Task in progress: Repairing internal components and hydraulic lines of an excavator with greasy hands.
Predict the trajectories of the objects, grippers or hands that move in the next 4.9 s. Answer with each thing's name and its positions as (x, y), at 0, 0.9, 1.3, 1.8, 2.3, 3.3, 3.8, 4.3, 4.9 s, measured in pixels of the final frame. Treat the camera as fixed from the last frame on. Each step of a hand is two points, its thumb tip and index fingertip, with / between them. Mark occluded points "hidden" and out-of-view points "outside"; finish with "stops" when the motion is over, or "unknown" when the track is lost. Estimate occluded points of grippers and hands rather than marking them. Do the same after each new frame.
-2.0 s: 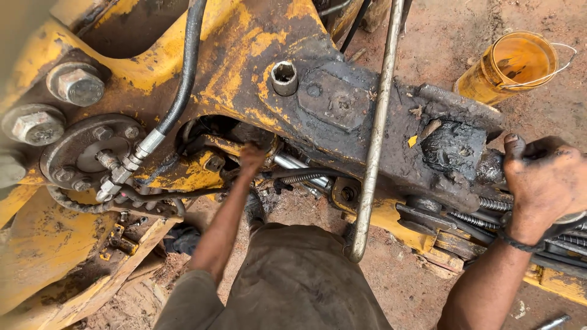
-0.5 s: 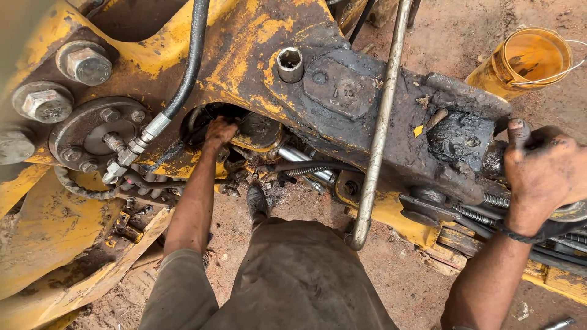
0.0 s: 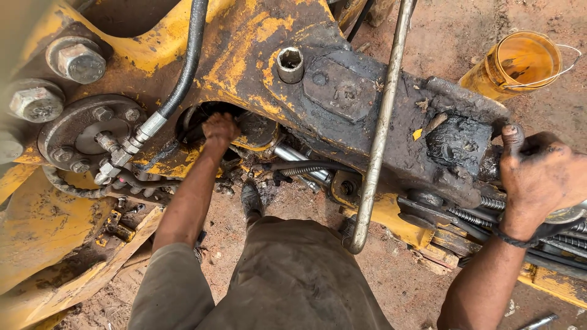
small metal wrench: hidden (282, 129) (259, 124) hidden hidden hidden (268, 128) (261, 126) (256, 118)
left hand: (225, 123)/(217, 127) (292, 124)/(293, 120) (263, 126)/(270, 125) (236, 117)/(226, 121) (245, 121)/(242, 131) (245, 120)/(226, 115) (274, 133)/(274, 136) (268, 132)/(267, 135) (254, 121)/(249, 125)
right hand: (509, 142)/(525, 153) outside/(581, 173) (573, 165)/(584, 169) (575, 166)/(577, 174) (580, 173)/(577, 179) (577, 170)/(575, 175) (579, 172)/(576, 177) (583, 176)/(584, 180) outside/(586, 177)

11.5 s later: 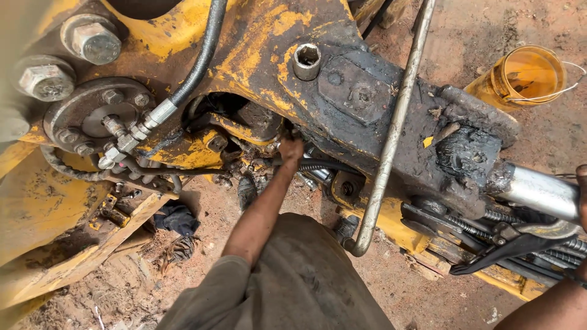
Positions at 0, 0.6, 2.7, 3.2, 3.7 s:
small metal wrench: (289, 131) hidden (281, 119) (246, 107) hidden
left hand: (295, 135)/(290, 131) (254, 105)/(238, 102) (279, 115)/(287, 120) (254, 120)/(253, 127) (252, 102)/(235, 96)

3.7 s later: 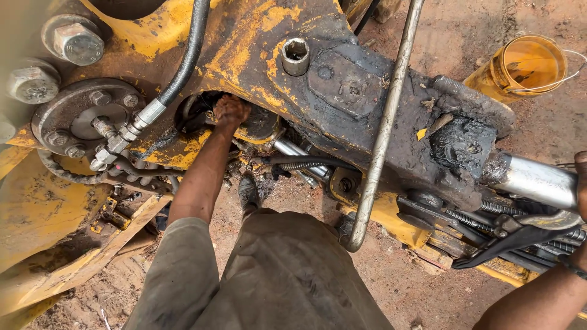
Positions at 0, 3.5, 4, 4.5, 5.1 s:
left hand: (248, 105)/(231, 99) (284, 117)/(269, 106) (277, 125)/(275, 124) (247, 119)/(241, 126) (240, 116)/(239, 119)

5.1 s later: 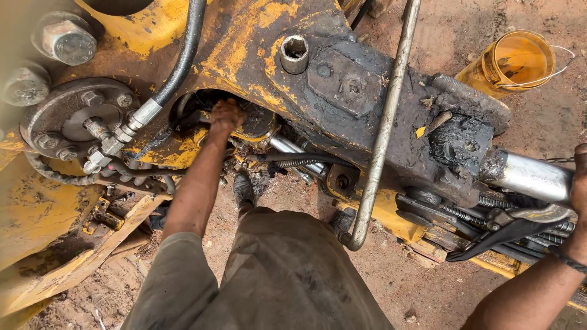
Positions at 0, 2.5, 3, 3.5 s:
small metal wrench: hidden (264, 120) (247, 106) (287, 118)
left hand: (234, 113)/(232, 117) (260, 130)/(262, 128) (244, 117)/(238, 121) (295, 129)/(289, 130)

